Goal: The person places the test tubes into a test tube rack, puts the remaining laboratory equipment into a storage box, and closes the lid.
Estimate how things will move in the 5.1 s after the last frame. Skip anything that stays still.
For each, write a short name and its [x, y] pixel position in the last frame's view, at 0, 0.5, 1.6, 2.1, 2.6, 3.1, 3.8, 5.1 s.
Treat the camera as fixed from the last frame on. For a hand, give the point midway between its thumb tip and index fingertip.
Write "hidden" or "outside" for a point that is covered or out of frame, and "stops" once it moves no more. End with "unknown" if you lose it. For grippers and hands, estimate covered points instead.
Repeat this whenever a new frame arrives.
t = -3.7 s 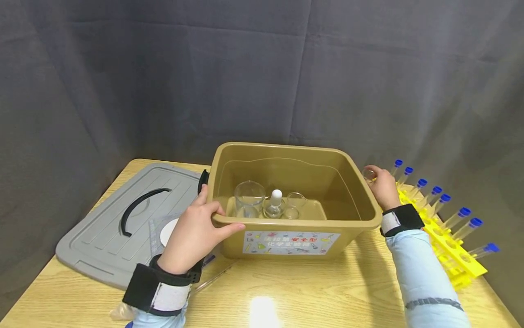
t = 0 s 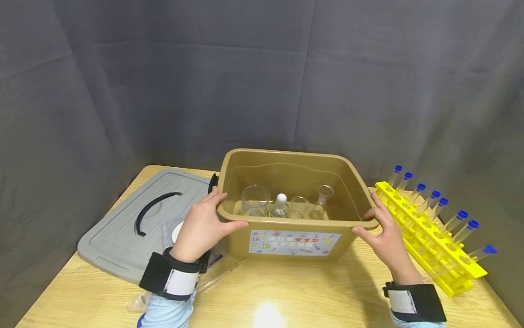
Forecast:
clear bag of round white filter paper: [177, 232] [177, 232] hidden [191, 232] [191, 232] [188, 230] [188, 159] [289, 207]

